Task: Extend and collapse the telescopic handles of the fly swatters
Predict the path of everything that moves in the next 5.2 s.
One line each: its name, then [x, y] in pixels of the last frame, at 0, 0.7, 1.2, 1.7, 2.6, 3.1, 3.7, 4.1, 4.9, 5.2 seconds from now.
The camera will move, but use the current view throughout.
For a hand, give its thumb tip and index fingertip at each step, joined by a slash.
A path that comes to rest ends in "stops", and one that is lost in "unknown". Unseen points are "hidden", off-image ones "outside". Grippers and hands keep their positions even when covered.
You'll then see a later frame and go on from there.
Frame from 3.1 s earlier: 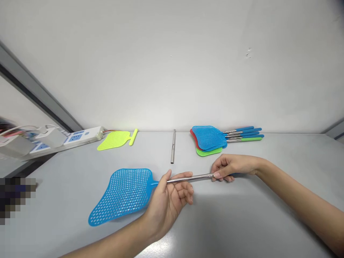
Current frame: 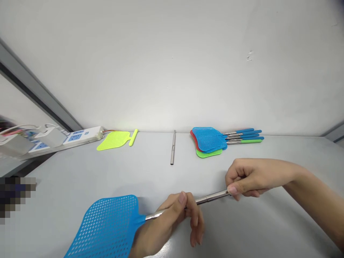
blue fly swatter with telescopic metal handle: [166, 211] [163, 205] [169, 194] [173, 191] [175, 186] [173, 189] [174, 188] [175, 188] [176, 187] [178, 181]
left hand: [185, 191]/[196, 223] [185, 187]/[194, 218] [184, 180]/[205, 183] [183, 177]/[203, 179] [183, 192]/[198, 179] [186, 203]/[200, 183] [194, 199]/[201, 181] [194, 190]/[202, 182] [191, 186]/[201, 179] [185, 181]/[197, 175]
right hand: [230, 192]/[239, 202] [225, 192]/[239, 207] [223, 185]/[232, 202] [222, 186]/[225, 196] [221, 182]/[225, 189] [221, 181]/[224, 189] [232, 187]/[235, 187] [232, 186]/[236, 185] [228, 179]/[230, 184] [229, 176]/[241, 180]

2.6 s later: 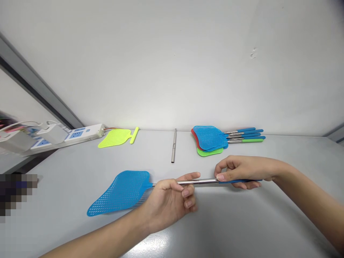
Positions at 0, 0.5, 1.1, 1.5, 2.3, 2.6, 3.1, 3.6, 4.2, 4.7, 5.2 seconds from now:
blue fly swatter with telescopic metal handle: [176, 183] [173, 186] [174, 185] [176, 185] [176, 185] [178, 178] [183, 168] [181, 164] [170, 170] [169, 170] [170, 167]
left hand: [183, 189]/[199, 177] [187, 200]/[201, 180] [195, 196]/[202, 178] [194, 187]/[203, 179] [191, 184]/[202, 176] [185, 179]/[197, 173] [174, 169]/[183, 164] [163, 160]/[173, 160] [159, 159]/[165, 171] [158, 158]/[162, 168] [159, 159]/[161, 166]
right hand: [221, 180]/[225, 187] [221, 179]/[224, 187] [232, 185]/[235, 184] [233, 184]/[237, 183] [229, 177]/[231, 182] [230, 173]/[242, 178] [233, 170]/[236, 174] [225, 166]/[220, 166] [214, 169]/[215, 172] stops

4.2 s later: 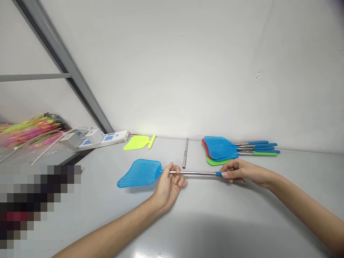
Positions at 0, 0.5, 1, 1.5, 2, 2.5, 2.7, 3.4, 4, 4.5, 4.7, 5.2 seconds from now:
blue fly swatter with telescopic metal handle: [183, 173] [182, 172] [182, 170] [183, 168] [187, 164] [187, 167] [188, 169] [188, 166] [187, 169] [185, 168] stops
left hand: [174, 162]/[178, 172] [173, 161]/[175, 170] [174, 162]/[175, 168] [172, 163]/[174, 165] [166, 157]/[172, 156] [168, 160]/[174, 159] [169, 161]/[176, 160] [166, 161]/[173, 160] stops
right hand: [223, 175]/[224, 179] [223, 176]/[223, 179] [223, 176]/[224, 180] [225, 177]/[226, 180] [225, 173]/[230, 180] [224, 172]/[228, 185] [222, 172]/[230, 187] [237, 175]/[243, 176] [239, 180]/[250, 185] [231, 171]/[242, 182] [232, 169]/[243, 179] [223, 170]/[229, 175]

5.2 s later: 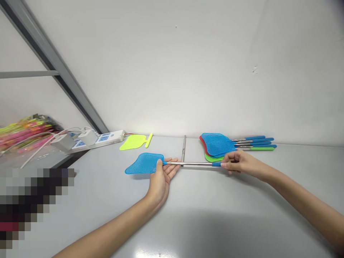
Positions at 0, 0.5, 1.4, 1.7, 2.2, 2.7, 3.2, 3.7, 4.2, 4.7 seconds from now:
blue fly swatter with telescopic metal handle: [182, 163] [183, 166] [184, 166] [184, 167] [185, 165] [186, 166] [185, 166] [185, 169] [186, 172] [187, 171]
left hand: [163, 160]/[171, 159] [164, 159]/[171, 160] [165, 159]/[172, 160] [168, 159]/[174, 160] [169, 157]/[176, 157] [168, 159]/[176, 157] [168, 159]/[175, 157] [168, 162]/[175, 160] stops
right hand: [221, 167]/[227, 171] [218, 167]/[222, 179] [216, 175]/[220, 175] [215, 176]/[222, 176] [215, 175]/[221, 177] [216, 176]/[223, 177] [214, 175]/[222, 177] [214, 172]/[221, 180] [214, 177]/[225, 188] [215, 174]/[221, 190]

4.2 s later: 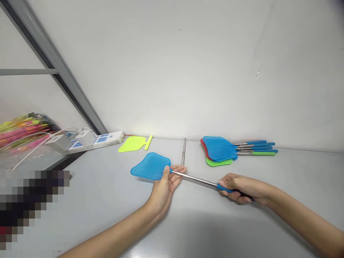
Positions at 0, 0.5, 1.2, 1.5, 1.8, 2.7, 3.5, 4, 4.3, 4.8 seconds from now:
blue fly swatter with telescopic metal handle: [188, 176] [188, 176] [190, 176] [194, 179] [196, 182] [195, 181] [194, 180] [194, 179] [196, 180] [201, 187]
left hand: [171, 167]/[178, 167] [171, 166]/[178, 166] [175, 167]/[182, 166] [177, 169]/[184, 168] [179, 170]/[187, 169] [177, 174]/[186, 170] [175, 172]/[185, 169] [176, 171]/[184, 169] [179, 171]/[188, 170] [180, 175]/[192, 176]
right hand: [216, 182]/[227, 195] [217, 180]/[223, 197] [218, 188]/[230, 190] [220, 188]/[226, 196] [219, 189]/[228, 205] [217, 191]/[219, 204] [216, 190]/[218, 199] [213, 187]/[216, 196] [215, 185]/[219, 197] [224, 199]/[230, 210]

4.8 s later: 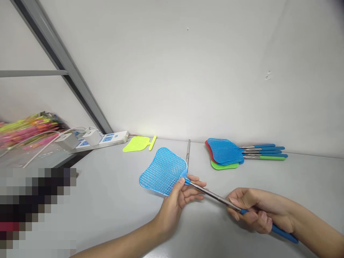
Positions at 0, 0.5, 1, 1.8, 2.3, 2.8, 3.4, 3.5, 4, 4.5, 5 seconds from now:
blue fly swatter with telescopic metal handle: [206, 191] [202, 187] [204, 189] [210, 198] [204, 189] [203, 187] [208, 198] [209, 200] [204, 190] [198, 179] [198, 184]
left hand: [184, 178]/[197, 180] [184, 175]/[194, 177] [185, 178]/[197, 178] [188, 182]/[202, 185] [184, 176]/[195, 175] [183, 173]/[193, 174] [187, 180]/[201, 183] [187, 180]/[201, 184] [186, 174]/[195, 178] [180, 167]/[190, 169] [181, 171]/[191, 173]
right hand: [230, 205]/[237, 216] [222, 201]/[225, 205] [219, 202]/[224, 212] [220, 200]/[229, 223] [227, 210]/[233, 214] [223, 198]/[235, 213] [222, 207]/[237, 223] [225, 210]/[240, 225] [222, 198]/[222, 212] [222, 185]/[230, 194] [223, 186]/[224, 198]

